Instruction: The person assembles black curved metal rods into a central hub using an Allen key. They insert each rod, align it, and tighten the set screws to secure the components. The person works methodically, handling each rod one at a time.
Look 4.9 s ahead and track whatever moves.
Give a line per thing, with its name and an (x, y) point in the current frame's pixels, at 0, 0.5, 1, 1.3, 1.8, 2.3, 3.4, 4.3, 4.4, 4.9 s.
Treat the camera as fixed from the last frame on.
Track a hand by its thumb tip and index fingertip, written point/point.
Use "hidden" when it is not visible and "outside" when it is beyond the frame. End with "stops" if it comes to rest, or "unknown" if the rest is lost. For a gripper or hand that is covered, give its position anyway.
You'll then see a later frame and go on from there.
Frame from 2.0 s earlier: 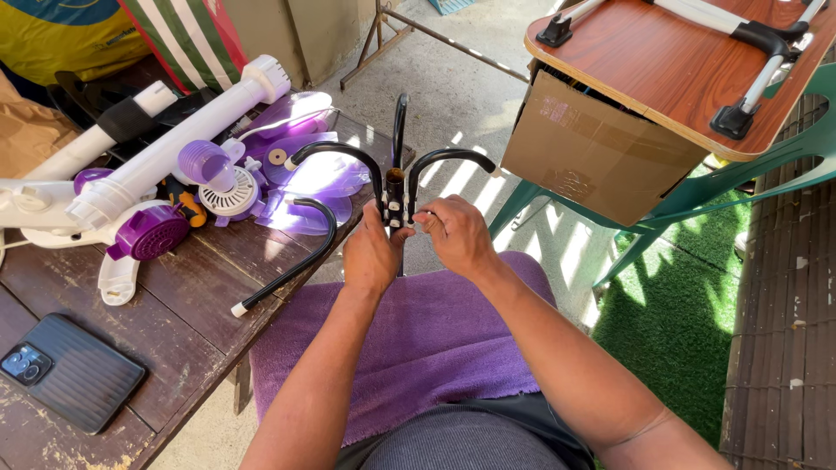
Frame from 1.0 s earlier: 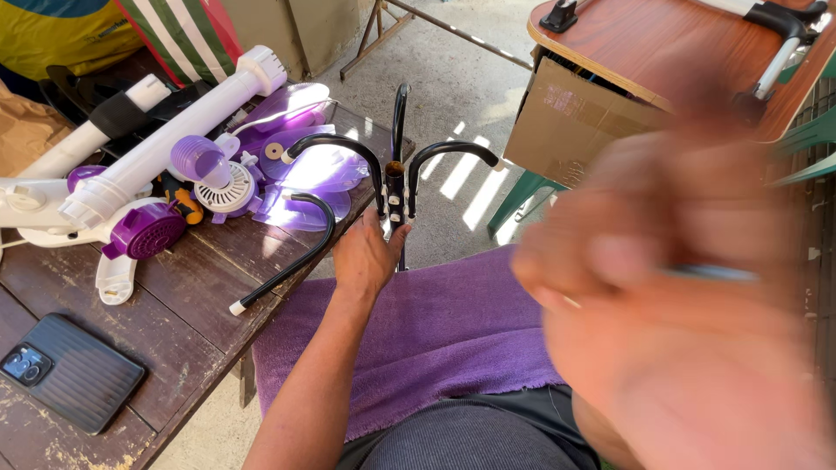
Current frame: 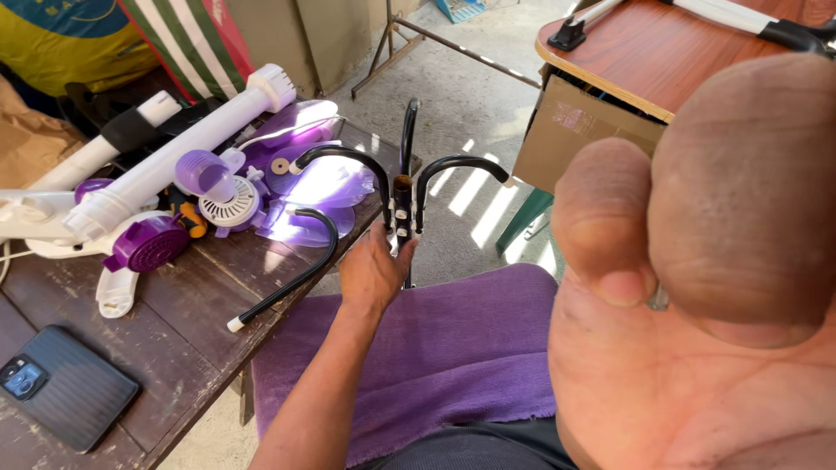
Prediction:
black metal rack with central hub and curved hooks: (402, 206) (409, 217) (389, 207) (389, 207) (389, 207) (389, 207) (389, 207) (389, 207) (389, 207) (429, 185)
black curved rod with white tips: (321, 264) (321, 264) (321, 264) (321, 264) (321, 264) (321, 264) (334, 246) (493, 201) (510, 193) (529, 173)
left hand: (415, 243)/(386, 231) (416, 251)/(385, 228) (125, 283)/(67, 282) (131, 286)/(84, 269) (144, 305)/(109, 299) (130, 248)/(105, 241) (262, 311)/(259, 299) (427, 265)/(432, 260) (392, 241)/(365, 214) (429, 205)/(413, 174)
right hand: outside/(747, 116) (432, 231)/(415, 213) (224, 283)/(226, 265) (156, 282)/(159, 275) (169, 269)/(178, 256) (159, 255)/(188, 245) (423, 251)/(429, 252) (482, 225)/(464, 228) (498, 211)/(479, 212) (516, 191)/(500, 192)

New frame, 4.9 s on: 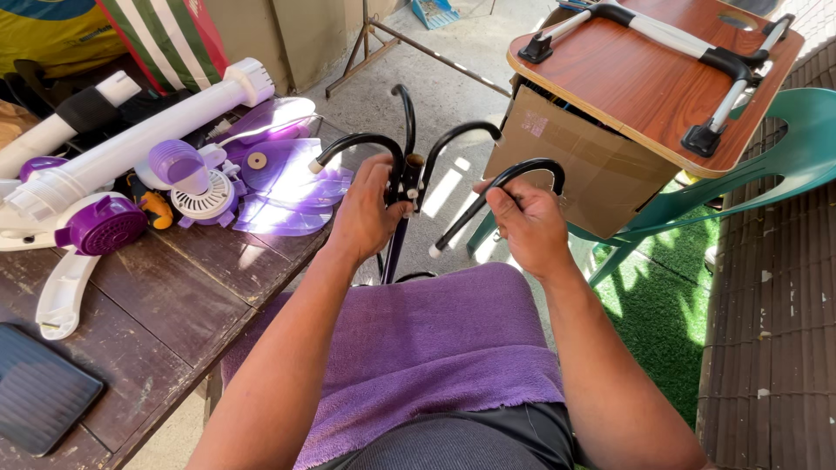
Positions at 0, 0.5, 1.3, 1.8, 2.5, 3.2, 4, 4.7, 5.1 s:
black metal rack with central hub and curved hooks: (409, 183) (423, 153) (409, 183) (402, 180) (394, 174) stops
black curved rod with white tips: (506, 174) (511, 132) (471, 134) (449, 134) (435, 130) stops
left hand: (409, 203)/(393, 172) (435, 165)/(418, 135) (426, 193)/(395, 155) (431, 192)/(383, 156) (417, 179)/(378, 154) (415, 181)/(378, 157) (424, 176)/(379, 159) stops
right hand: (492, 191)/(477, 191) (490, 150)/(487, 150) (449, 156)/(444, 155) (424, 167)/(428, 170) (413, 159)/(419, 158) (439, 176)/(437, 177) (420, 179)/(422, 173) stops

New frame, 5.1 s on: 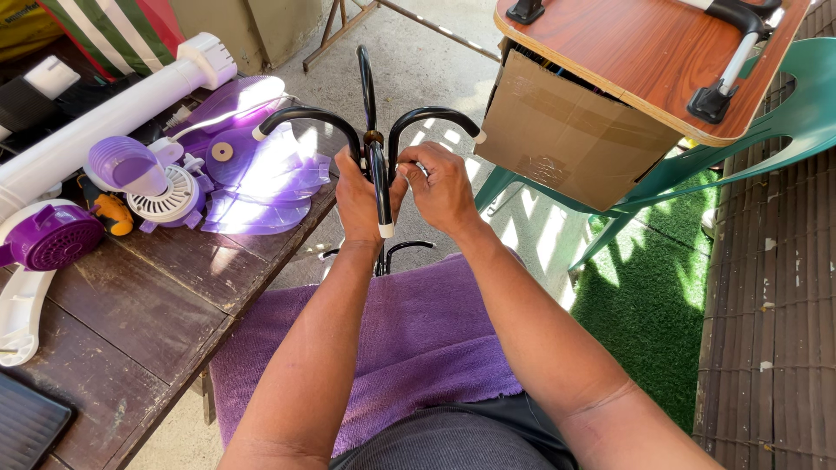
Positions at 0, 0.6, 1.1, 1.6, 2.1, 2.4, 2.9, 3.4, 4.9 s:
small metal Allen key: (423, 170) (423, 172) (427, 180) (428, 189) (428, 196) (428, 201) (430, 155) (411, 160) (409, 176)
right hand: (399, 165)/(400, 162) (405, 149)/(403, 174) (401, 159)/(403, 169) (401, 168)/(403, 170) (433, 205)/(435, 220) (432, 189)/(423, 189) (431, 159)/(426, 155) (413, 159)/(410, 156) (416, 176)/(410, 201)

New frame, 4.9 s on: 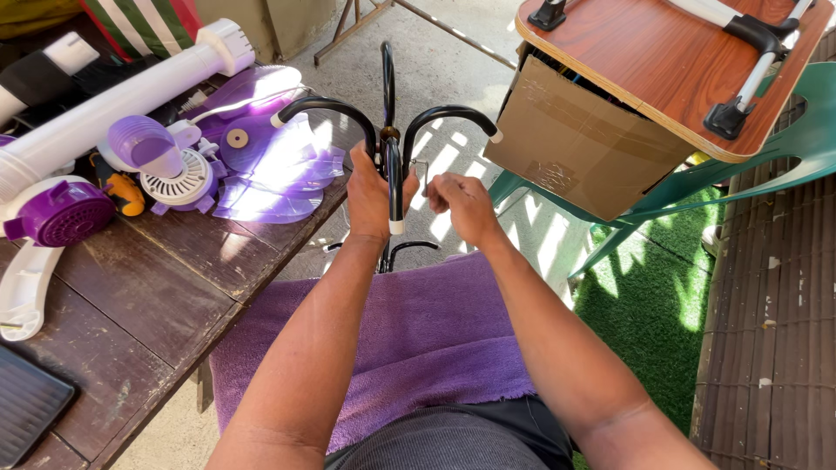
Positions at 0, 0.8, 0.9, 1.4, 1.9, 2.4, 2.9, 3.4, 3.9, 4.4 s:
black metal rack with central hub and curved hooks: (389, 158) (392, 155) (393, 158) (394, 155) (393, 159) (393, 158) (397, 160) (393, 162) (397, 158) (475, 111)
black curved rod with white tips: (421, 119) (422, 113) (423, 117) (426, 115) (425, 119) (425, 110) (432, 111) (427, 120) (431, 111) (515, 71)
small metal Allen key: (426, 174) (429, 167) (426, 158) (428, 171) (423, 162) (424, 174) (435, 164) (424, 180) (436, 184) (505, 186)
left hand: (413, 170)/(376, 144) (414, 168)/(375, 140) (415, 167)/(377, 139) (413, 170)/(376, 143) (413, 170)/(375, 143) (420, 172)/(377, 144) (420, 191)/(386, 138) (423, 186)/(381, 140) (423, 184)/(386, 147) (494, 143)/(477, 105)
right hand: (433, 174)/(425, 198) (430, 189)/(434, 193) (428, 158)/(438, 172) (430, 200)/(445, 166) (429, 143)/(423, 153) (417, 163)/(426, 189) (430, 170)/(432, 165) (420, 164)/(433, 183) (423, 155)/(431, 181) (510, 159)/(501, 177)

